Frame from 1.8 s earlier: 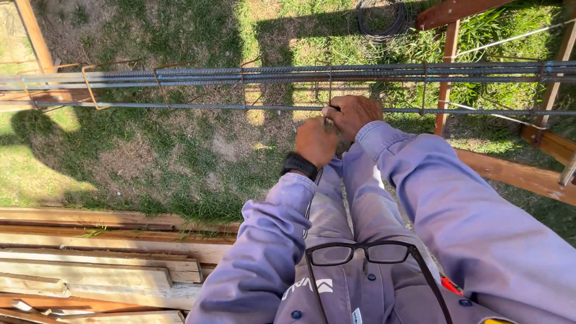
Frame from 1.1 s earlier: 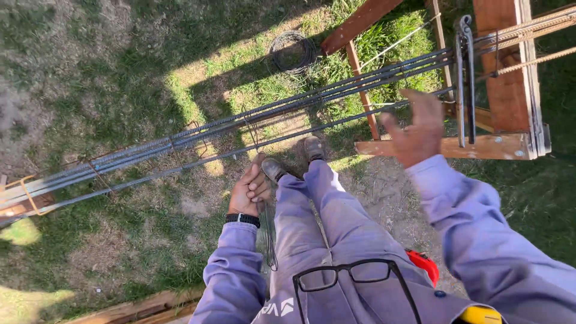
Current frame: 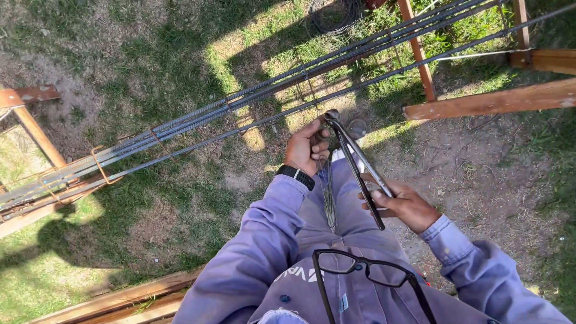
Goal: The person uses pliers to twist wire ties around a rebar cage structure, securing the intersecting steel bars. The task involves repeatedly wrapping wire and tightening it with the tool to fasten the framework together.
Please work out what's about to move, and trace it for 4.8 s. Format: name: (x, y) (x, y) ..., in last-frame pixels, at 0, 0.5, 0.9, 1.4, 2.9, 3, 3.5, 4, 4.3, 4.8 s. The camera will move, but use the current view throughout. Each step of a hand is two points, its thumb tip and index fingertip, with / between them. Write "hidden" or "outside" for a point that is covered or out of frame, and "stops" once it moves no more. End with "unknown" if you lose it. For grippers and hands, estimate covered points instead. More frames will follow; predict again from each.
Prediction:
long steel end-cutting pliers: (358, 165) (345, 163) (342, 158) (340, 160) (334, 149) (335, 152) (339, 162) (333, 157) (331, 169) (332, 159)
bundle of thin tie wires: (328, 184) (328, 189) (332, 187) hidden hidden hidden (334, 206) (328, 210) (324, 213) hidden
left hand: (319, 122)/(326, 114) (319, 124)/(323, 117) (319, 122)/(321, 115) (316, 118)/(324, 123) (307, 79)/(322, 88) (307, 81)/(325, 89) (343, 149)/(345, 153) (361, 152)/(338, 157) (351, 157)/(336, 163) (354, 150)/(337, 156)
right hand: (374, 193)/(363, 176) (361, 187)/(351, 171) (352, 182)/(344, 169) (329, 199)/(335, 197) (332, 190)/(339, 187) (335, 192)/(340, 190) (335, 208)/(338, 199) (332, 201)/(341, 206) (335, 209)/(334, 205) (335, 196)/(340, 195)

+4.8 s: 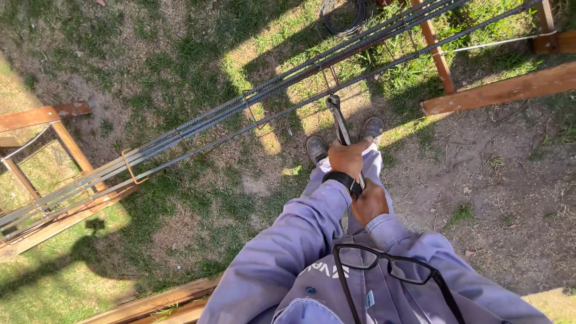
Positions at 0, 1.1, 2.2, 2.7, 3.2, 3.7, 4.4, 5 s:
long steel end-cutting pliers: (348, 148) (361, 159) (511, 82) outside outside outside outside hidden
bundle of thin tie wires: hidden hidden (384, 139) (330, 166) (358, 150) (387, 143) (374, 154) (271, 185)
single thin tie wire: hidden hidden hidden hidden hidden (411, 114) (388, 110) (263, 127)
left hand: (370, 140)/(353, 148) (393, 134)/(374, 144) (407, 139)/(395, 153) (349, 172)/(337, 165) (381, 157)/(367, 152) (404, 147)/(393, 135) (384, 144)/(381, 146) (271, 183)/(269, 175)
right hand: (353, 189)/(358, 188) (365, 212)/(386, 193) (471, 139)/(474, 151) (536, 40)/(552, 47) (545, 29)/outside (424, 81)/(418, 84) (400, 75)/(399, 83) (267, 113)/(265, 111)

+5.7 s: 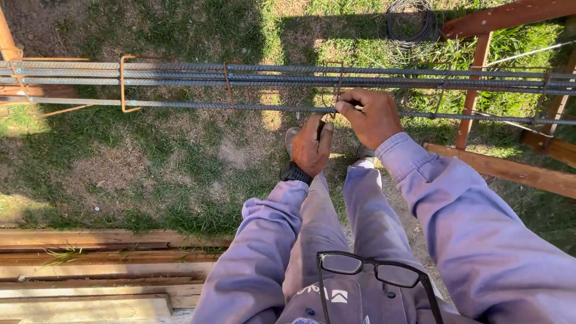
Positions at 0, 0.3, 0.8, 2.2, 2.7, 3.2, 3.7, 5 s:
single thin tie wire: (331, 113) (330, 110) (334, 110) (333, 118) (332, 117) (329, 115) (330, 114) (321, 120)
left hand: (329, 125)/(329, 115) (331, 119)/(332, 111) (330, 117)/(330, 106) (329, 124)/(326, 121) (329, 124)/(327, 121) (330, 122)/(327, 120) (330, 124)/(326, 121) (334, 140)/(338, 151)
right hand: (340, 103)/(340, 101) (342, 99)/(338, 97) (356, 89)/(341, 95) (331, 130)/(335, 121) (340, 107)/(338, 111) (333, 119)/(334, 114) (335, 109)/(341, 110) (324, 117)/(333, 119)

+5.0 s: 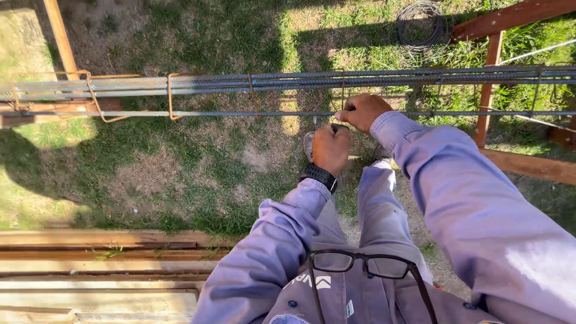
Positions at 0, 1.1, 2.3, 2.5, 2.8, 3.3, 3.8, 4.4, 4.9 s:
long steel end-cutting pliers: hidden hidden (361, 177) (359, 177) (358, 178) (343, 169) (350, 165) (348, 168) (344, 171)
bundle of thin tie wires: (333, 133) (340, 156) (327, 157) (327, 158) (326, 161) hidden hidden hidden hidden
left hand: (347, 134)/(351, 144) (352, 125)/(354, 128) (346, 135)/(345, 136) (346, 135)/(345, 135) (343, 139)/(341, 139) (371, 148)/(335, 141) (340, 94)/(353, 103) (343, 93)/(339, 105) (367, 150)/(357, 167)

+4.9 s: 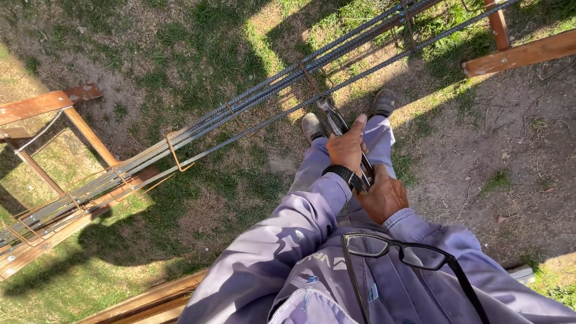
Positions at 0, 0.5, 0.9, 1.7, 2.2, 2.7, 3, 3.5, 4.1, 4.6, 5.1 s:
long steel end-cutting pliers: (349, 146) (347, 147) (347, 148) (345, 147) (343, 153) (350, 144) (356, 153) (360, 151) (380, 181) (371, 71) (368, 59)
bundle of thin tie wires: hidden hidden hidden hidden hidden hidden hidden hidden hidden (318, 180) (313, 198)
left hand: (363, 116)/(361, 136) (362, 121)/(357, 129) (371, 126)/(358, 136) (362, 132)/(357, 141) (350, 134)/(351, 141) (342, 132)/(352, 132) (355, 125)/(359, 132) (354, 118)/(365, 127) (337, 138)/(355, 155) (321, 169)/(324, 170) (328, 188)/(324, 192)
right hand: (359, 190)/(368, 177) (344, 193)/(352, 194) (353, 190)/(361, 187) (349, 187)/(353, 192) (341, 195)/(350, 201) (357, 189)/(364, 184) (355, 189)/(362, 189) (368, 201)/(378, 188) (388, 215)/(404, 217) (372, 107)/(382, 113) (401, 101)/(402, 102)

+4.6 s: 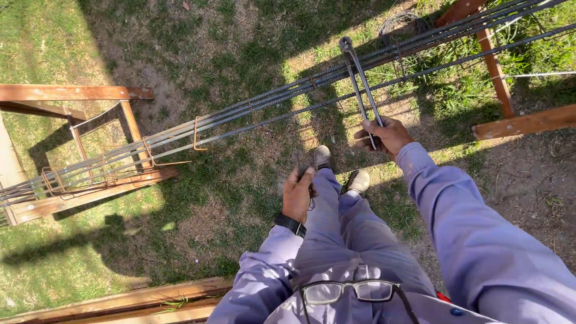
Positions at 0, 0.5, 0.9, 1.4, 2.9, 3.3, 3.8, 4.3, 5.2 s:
bundle of thin tie wires: (307, 180) (295, 181) (284, 184) (236, 241) (243, 222) (254, 198) (262, 169) (262, 161) hidden
single thin tie wire: hidden hidden (299, 172) (285, 175) (265, 196) (255, 176) (261, 129) (255, 122) (260, 122)
left hand: (312, 170)/(315, 173) (309, 173)/(306, 179) (290, 175)/(294, 191) (243, 236)/(263, 237) (249, 217)/(259, 211) (252, 196)/(258, 195) (264, 163)/(265, 154) (262, 142)/(260, 128) (268, 129)/(270, 128)
right hand: (361, 122)/(370, 130) (382, 116)/(384, 119) (308, 151)/(307, 155) (297, 153)/(297, 158) (278, 171)/(280, 180) (252, 150)/(256, 157) (265, 120)/(264, 116) (260, 119)/(260, 116) (255, 116)/(251, 112)

